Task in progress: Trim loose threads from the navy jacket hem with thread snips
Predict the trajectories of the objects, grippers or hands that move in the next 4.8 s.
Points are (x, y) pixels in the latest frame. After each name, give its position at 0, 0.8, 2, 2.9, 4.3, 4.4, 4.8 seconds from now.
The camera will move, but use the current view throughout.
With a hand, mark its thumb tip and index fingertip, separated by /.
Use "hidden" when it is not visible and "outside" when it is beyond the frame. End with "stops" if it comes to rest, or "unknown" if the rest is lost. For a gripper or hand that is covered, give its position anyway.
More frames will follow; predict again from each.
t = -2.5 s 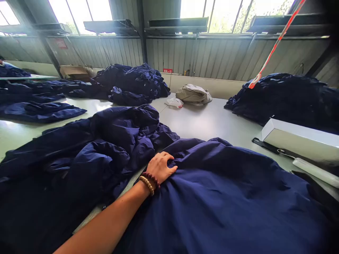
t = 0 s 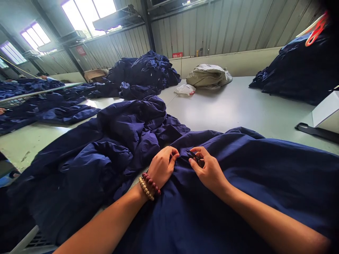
navy jacket: (232, 195) (230, 195) (229, 194) (230, 196) (233, 207) (234, 211) (260, 234)
thread snips: (196, 158) (193, 162) (194, 160) (195, 162) (196, 163) (198, 162) (235, 188)
left hand: (178, 154)/(178, 156) (178, 154)/(179, 157) (182, 160)/(183, 161) (183, 160)/(183, 162) (183, 158)/(183, 160) (182, 158)/(183, 159) (209, 182)/(208, 183)
right hand: (190, 159)/(190, 152) (187, 164)/(184, 156) (187, 161)/(183, 154) (188, 160)/(183, 157) (185, 163)/(184, 163) (185, 161)/(185, 161) (214, 190)/(212, 189)

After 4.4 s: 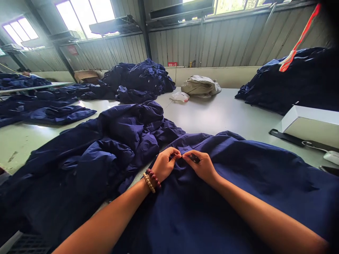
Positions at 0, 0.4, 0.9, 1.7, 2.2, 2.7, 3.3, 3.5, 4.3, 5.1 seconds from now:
navy jacket: (222, 196) (240, 207) (240, 207) (240, 207) (240, 207) (248, 204) (245, 194) (243, 194) (233, 186) (228, 180)
thread snips: (193, 158) (222, 173) hidden hidden hidden hidden hidden hidden outside outside
left hand: (180, 155)/(181, 156) (203, 170)/(202, 171) unknown
right hand: (183, 156)/(183, 158) (207, 174)/(205, 176) unknown

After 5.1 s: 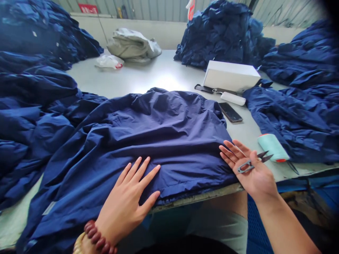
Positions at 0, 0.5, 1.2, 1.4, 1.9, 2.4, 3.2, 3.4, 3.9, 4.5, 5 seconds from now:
navy jacket: (146, 141) (142, 140) (144, 142) (147, 141) (157, 139) (160, 136) (163, 139) (160, 139) (159, 139) (164, 140) (165, 139)
thread snips: (254, 163) (271, 173) (273, 183) (280, 189) (289, 208) (289, 206) (301, 210) (311, 219) (268, 186) (266, 186) (261, 183)
left hand: (157, 192)/(161, 166) (157, 190)/(161, 165) (232, 173)/(230, 169) (232, 181)/(229, 168) (230, 172)/(230, 169) (236, 172)/(234, 175) (234, 168)/(233, 171) (236, 167)/(236, 171) stops
right hand: (254, 151)/(233, 142) (259, 164)/(240, 155) (262, 172)/(244, 161) (268, 179)/(248, 165) (273, 196)/(250, 179) (272, 195)/(252, 181) (286, 198)/(260, 182) (289, 195)/(270, 181) (261, 187)/(257, 172) (259, 184)/(256, 170) (256, 181)/(251, 167)

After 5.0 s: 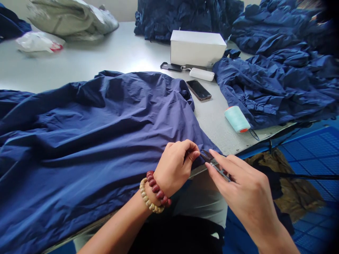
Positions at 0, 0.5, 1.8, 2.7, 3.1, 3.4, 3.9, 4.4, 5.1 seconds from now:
navy jacket: (96, 143) (99, 142) (96, 146) (101, 141) (99, 143) (102, 143) (110, 140) (108, 143) (111, 141)
thread snips: (216, 165) (214, 166) (202, 181) (199, 177) (216, 174) (206, 175) (213, 177) (213, 166) (213, 169)
left hand: (197, 152)/(198, 156) (197, 153)/(198, 157) (180, 155)/(180, 162) (183, 159)/(182, 168) (176, 154)/(176, 160) (178, 159)/(180, 165) (177, 165)/(178, 173) (172, 154)/(172, 163) (173, 154)/(173, 161)
right hand: (212, 165)/(208, 151) (211, 164)/(207, 153) (199, 180)/(196, 166) (194, 176)/(193, 162) (204, 173)/(204, 158) (201, 175)/(196, 162) (205, 177)/(202, 165) (194, 166)/(209, 174) (192, 169)/(211, 175)

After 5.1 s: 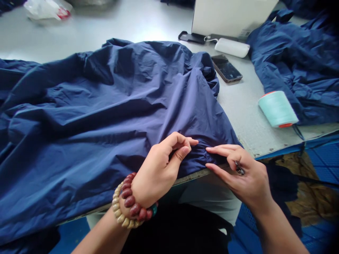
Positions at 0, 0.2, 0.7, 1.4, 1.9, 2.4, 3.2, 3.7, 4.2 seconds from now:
navy jacket: (112, 120) (109, 123) (166, 111) (166, 111) (166, 111) (166, 111) (113, 114) (109, 117) (107, 116)
thread snips: (239, 168) (243, 168) (285, 231) (308, 225) (275, 206) outside (297, 169) (304, 182) (273, 176)
left hand: (191, 145)/(190, 153) (192, 146)/(191, 152) (227, 212)/(225, 218) (276, 197)/(265, 196) (246, 195)/(250, 190) (258, 186)/(273, 180) (224, 153)/(224, 134) (239, 144)/(232, 146) (235, 142)/(231, 147)
right hand: (210, 164)/(235, 175) (212, 163)/(237, 173) (222, 215)/(261, 226) (268, 202)/(292, 223) (262, 193)/(270, 205) (289, 185)/(322, 207) (264, 160)/(275, 166) (283, 176)/(283, 179) (249, 169)/(262, 175)

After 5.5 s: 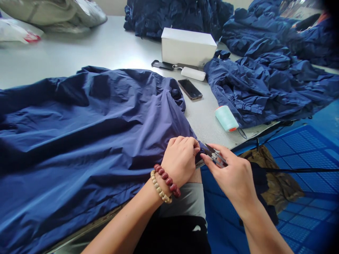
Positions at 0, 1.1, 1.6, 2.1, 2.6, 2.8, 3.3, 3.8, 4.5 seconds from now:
thread snips: (215, 156) (215, 159) (214, 157) (211, 156) (212, 158) (212, 158) (223, 157) (214, 162) (213, 161)
right hand: (204, 155)/(208, 148) (209, 158)/(211, 152) (208, 157)/(210, 146) (208, 156)/(207, 147) (208, 157)/(208, 148) (208, 157)/(208, 149) (215, 154)/(218, 146) (208, 161)/(211, 154) (206, 159)/(208, 153)

